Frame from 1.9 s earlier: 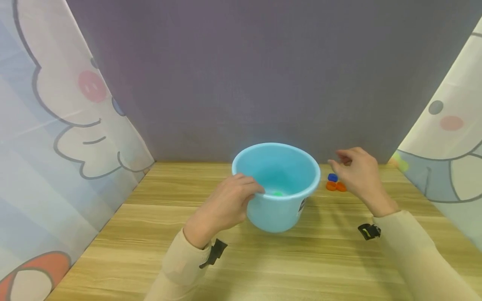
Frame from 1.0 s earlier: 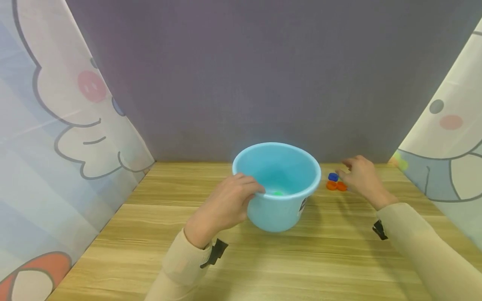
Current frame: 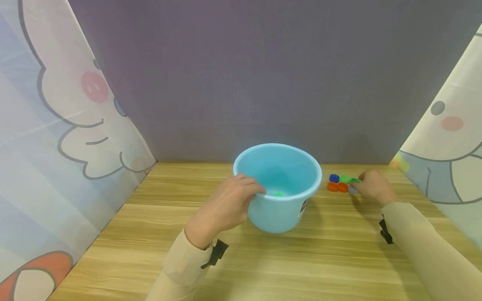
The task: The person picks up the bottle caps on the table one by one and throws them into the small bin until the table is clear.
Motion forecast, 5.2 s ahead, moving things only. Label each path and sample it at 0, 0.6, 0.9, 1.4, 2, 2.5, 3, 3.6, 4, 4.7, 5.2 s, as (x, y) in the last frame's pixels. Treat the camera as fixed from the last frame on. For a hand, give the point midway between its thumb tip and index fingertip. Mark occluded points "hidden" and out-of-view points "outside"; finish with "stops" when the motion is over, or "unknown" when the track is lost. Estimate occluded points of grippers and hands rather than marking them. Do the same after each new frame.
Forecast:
translucent pale blue bottle cap: (352, 190) (353, 190) (353, 188) (352, 186) (353, 185) (354, 185) (350, 184) (346, 184) (344, 183) (337, 181) (332, 178)
right hand: (362, 186) (362, 187) (360, 191) (359, 194) (358, 195) (361, 196) (356, 191) (353, 188) (351, 183) (341, 182) (336, 177)

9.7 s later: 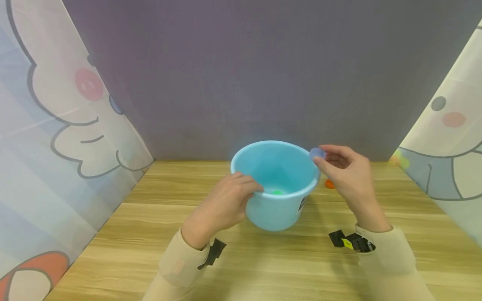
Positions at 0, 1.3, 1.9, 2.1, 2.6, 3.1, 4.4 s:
translucent pale blue bottle cap: (317, 154) (300, 160) (299, 161) (299, 160) hidden hidden hidden
right hand: (321, 155) (302, 162) (300, 162) (301, 161) stops

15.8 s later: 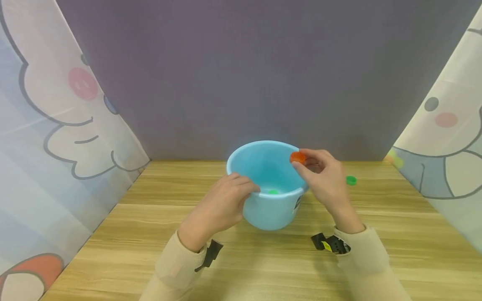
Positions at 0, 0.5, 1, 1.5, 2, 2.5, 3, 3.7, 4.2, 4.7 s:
right hand: (299, 158) (295, 160) (293, 160) (293, 159) (294, 159) (304, 155) (313, 152) (325, 151) (329, 154) (328, 154)

